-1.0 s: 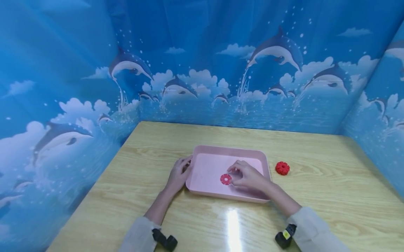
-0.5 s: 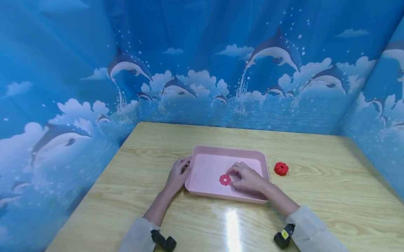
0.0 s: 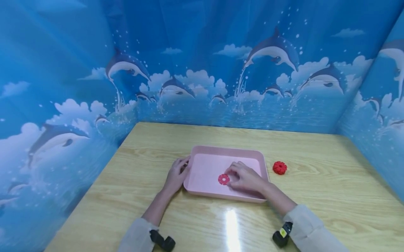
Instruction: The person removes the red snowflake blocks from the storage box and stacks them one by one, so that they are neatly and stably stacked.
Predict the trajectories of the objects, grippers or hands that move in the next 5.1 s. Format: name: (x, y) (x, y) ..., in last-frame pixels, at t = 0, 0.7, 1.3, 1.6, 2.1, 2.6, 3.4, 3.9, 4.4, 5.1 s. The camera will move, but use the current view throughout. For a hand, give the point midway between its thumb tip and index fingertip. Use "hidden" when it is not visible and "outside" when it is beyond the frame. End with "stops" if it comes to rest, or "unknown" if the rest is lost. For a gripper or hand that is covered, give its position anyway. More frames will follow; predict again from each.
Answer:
red snowflake block: (223, 179) (225, 179) (235, 174) (244, 169) (263, 163) (277, 163) (284, 164) (282, 165) stops
right hand: (226, 180) (228, 180) (239, 176) (248, 171) (267, 166) (281, 165) (288, 166) stops

